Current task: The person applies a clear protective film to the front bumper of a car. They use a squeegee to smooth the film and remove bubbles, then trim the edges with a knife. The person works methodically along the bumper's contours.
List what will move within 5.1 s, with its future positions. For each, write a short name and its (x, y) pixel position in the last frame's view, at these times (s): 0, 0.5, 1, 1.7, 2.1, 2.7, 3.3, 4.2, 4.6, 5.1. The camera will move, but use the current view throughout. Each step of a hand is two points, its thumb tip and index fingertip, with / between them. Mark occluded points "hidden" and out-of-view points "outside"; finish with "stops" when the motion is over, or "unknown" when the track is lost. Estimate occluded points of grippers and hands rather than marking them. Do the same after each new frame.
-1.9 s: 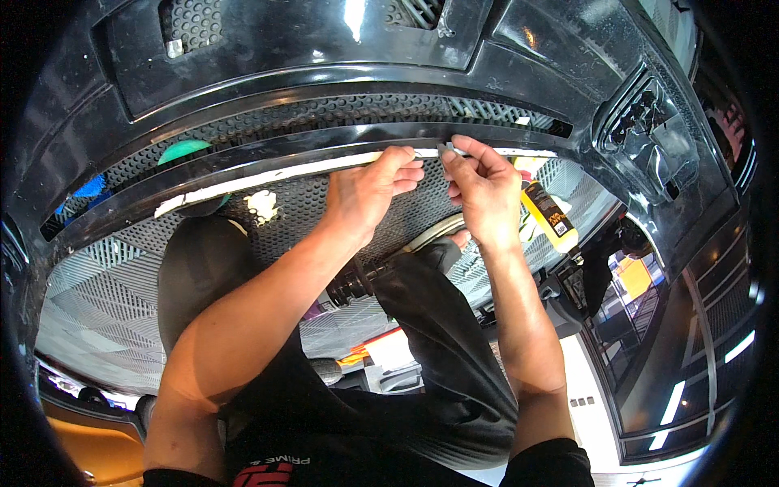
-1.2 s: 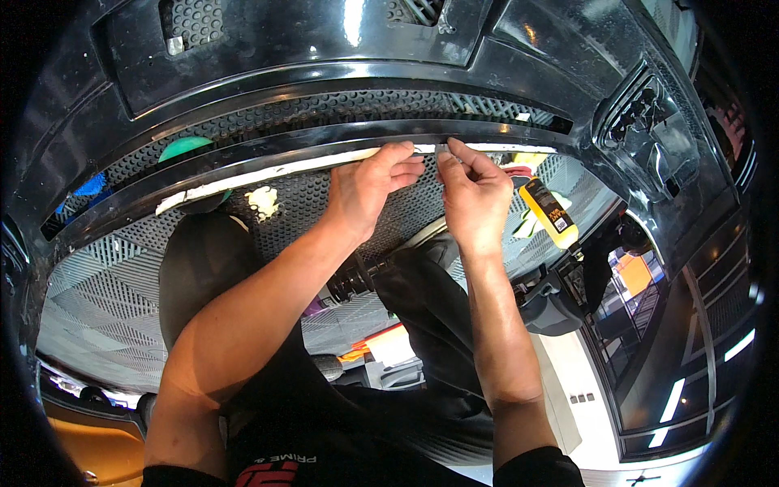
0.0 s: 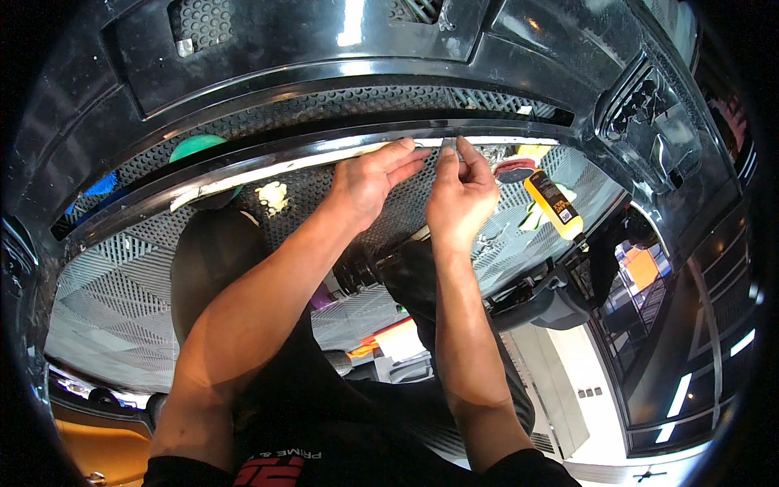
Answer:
small metal razor blade: (448, 145) (448, 144) (444, 155) (431, 156) (425, 157) (431, 156) (432, 155) (443, 152) (436, 153) (418, 156)
left hand: (407, 137)/(420, 139) (402, 142)/(414, 145) (397, 150)/(411, 146) (398, 152)/(405, 154) (398, 153)/(403, 156) (397, 156)/(404, 158) (395, 155)/(402, 160) (392, 155)/(405, 160) (396, 154)/(402, 161) (389, 155)/(402, 153)
right hand: (447, 149)/(456, 140) (444, 149)/(449, 157) (458, 147)/(443, 166) (443, 148)/(432, 168) (439, 153)/(427, 170) (447, 148)/(433, 169) (445, 148)/(435, 164) (452, 143)/(445, 162) (448, 143)/(440, 162) (431, 148)/(417, 168)

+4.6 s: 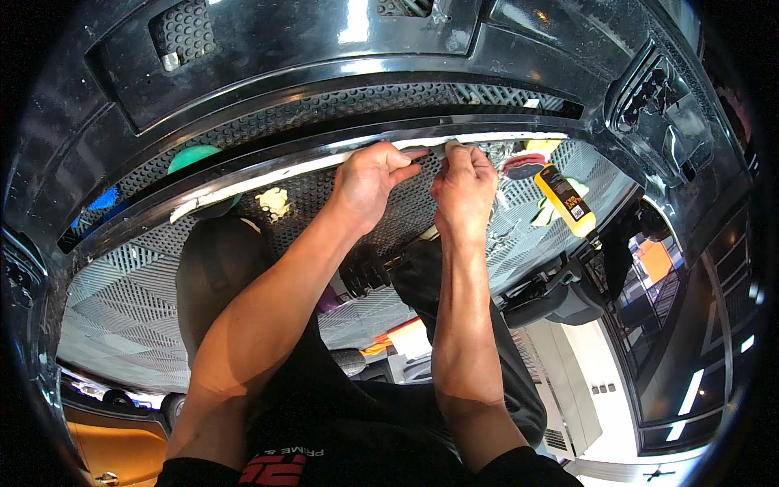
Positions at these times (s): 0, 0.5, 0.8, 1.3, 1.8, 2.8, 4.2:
small metal razor blade: (441, 151) (422, 154) (452, 155) (446, 149) (438, 146) (425, 151) (423, 150)
left hand: (398, 154)/(404, 161) (392, 154)/(405, 152) (397, 140)/(418, 139) (397, 138)/(417, 137) (397, 137)/(415, 136) (395, 134)/(410, 137) (396, 125)/(422, 138)
right hand: (452, 140)/(445, 160) (435, 146)/(421, 167) (459, 145)/(452, 162) (456, 139)/(450, 159) (445, 140)/(435, 163) (437, 138)/(430, 160) (438, 143)/(416, 159)

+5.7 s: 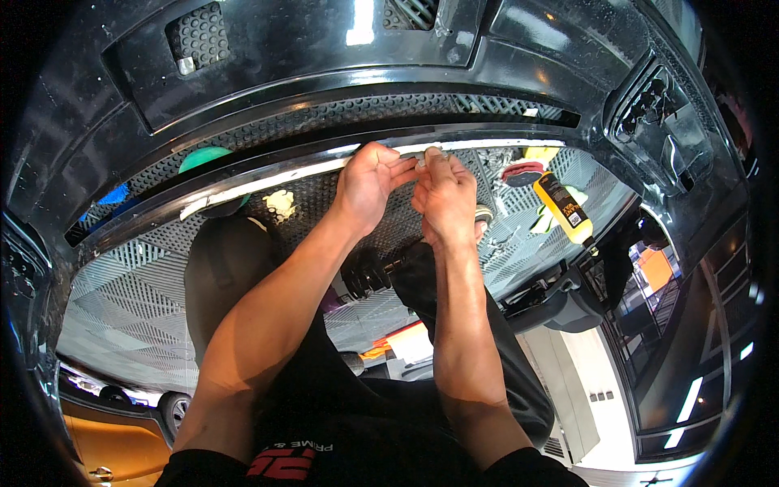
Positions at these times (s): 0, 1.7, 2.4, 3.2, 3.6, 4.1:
small metal razor blade: (421, 159) (419, 163) (412, 161) (415, 159) (412, 154) (407, 149)
left hand: (385, 150)/(411, 146) (390, 145)/(407, 148) (390, 142)/(412, 146) (391, 137)/(419, 146) (373, 135)/(404, 174) (440, 133)/(436, 118)
right hand: (432, 144)/(422, 164) (431, 152)/(418, 169) (423, 147)/(413, 164) (428, 150)/(412, 169) (425, 150)/(413, 168) (418, 143)/(402, 161)

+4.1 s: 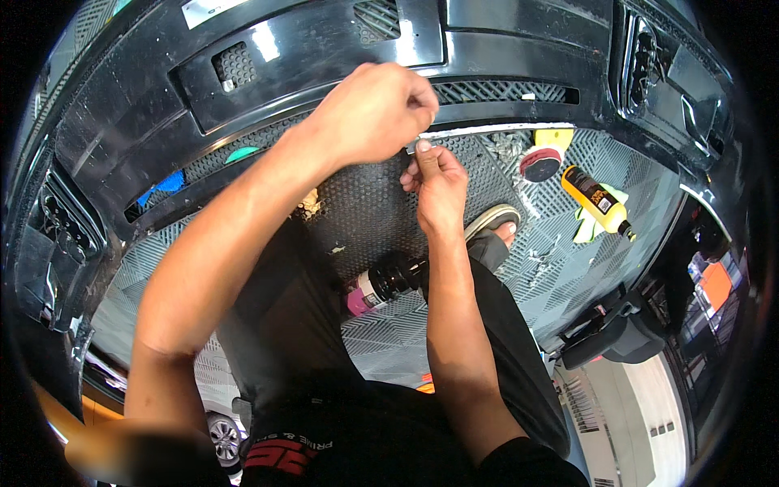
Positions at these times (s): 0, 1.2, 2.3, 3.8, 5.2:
small metal razor blade: (414, 147) (449, 163) (446, 160) (460, 163) (437, 156)
long white tape strip: (426, 134) (426, 134) (426, 134) (426, 134) (387, 141)
left hand: (422, 115)/(421, 107) (426, 131)/(432, 118) (418, 138)/(420, 127) (204, 209)/(207, 213) (245, 203)/(243, 179)
right hand: (422, 140)/(412, 159) (461, 158)/(450, 168) (456, 155)/(446, 164) (468, 155)/(460, 165) (435, 152)/(442, 164)

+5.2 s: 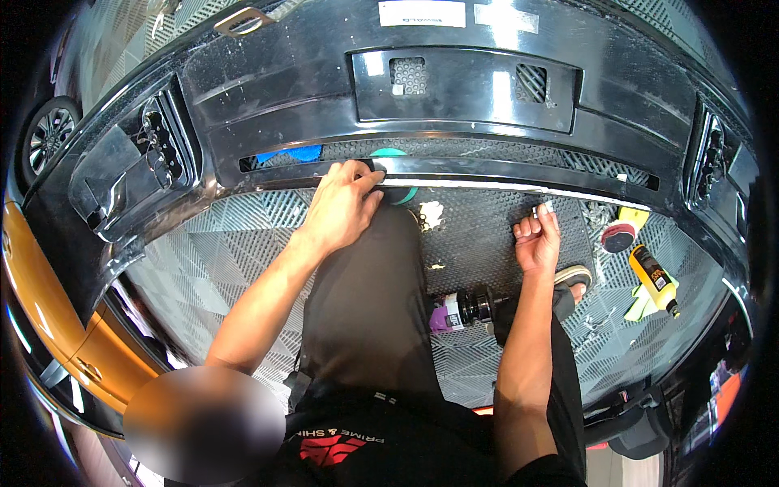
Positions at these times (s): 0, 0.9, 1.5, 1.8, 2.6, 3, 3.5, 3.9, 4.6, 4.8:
small metal razor blade: (542, 209) (543, 208) (541, 207) (541, 205) (492, 220) hidden hidden hidden hidden hidden
long white tape strip: (499, 185) (497, 187) (501, 186) (504, 186) (504, 180) (510, 178) (516, 178) (514, 176) stops
left hand: (374, 196)/(378, 174) (375, 195)/(384, 176) (376, 191)/(380, 179) (376, 194)/(382, 186) (379, 189)/(381, 170) (379, 189)/(383, 171) (385, 186)/(387, 175) stops
right hand: (542, 205)/(543, 217) (541, 204)/(544, 216) (540, 204)/(542, 214) (540, 204)/(540, 213) (482, 223)/(497, 230) (438, 193)/(442, 180) (406, 186)/(401, 176) stops

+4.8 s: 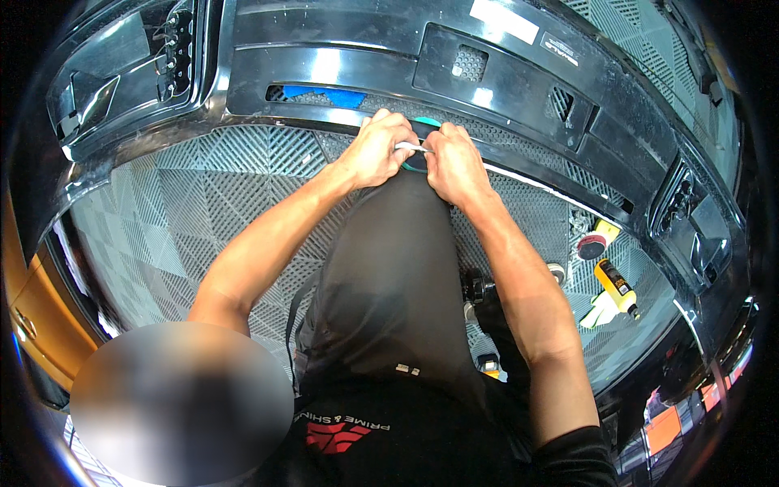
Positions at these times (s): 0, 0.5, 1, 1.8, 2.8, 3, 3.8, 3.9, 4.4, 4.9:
long white tape strip: (511, 174) (513, 175) (513, 175) (515, 177) (518, 179) (521, 179) (525, 181) (523, 179) (530, 183) (532, 183)
left hand: (409, 153)/(414, 145) (417, 159)/(427, 141) (420, 156)/(421, 150) (435, 161)/(455, 145) (453, 166)/(464, 152) (456, 162)/(465, 148) (447, 162)/(459, 149) (448, 168)/(456, 154) stops
right hand: (430, 155)/(428, 148) (446, 164)/(439, 149) (451, 166)/(445, 156) (466, 175)/(459, 161) (475, 181)/(467, 163) (475, 178)/(469, 162) (477, 172)/(474, 156) (476, 175)/(475, 158) (479, 173)/(479, 168) (483, 176)/(480, 164)

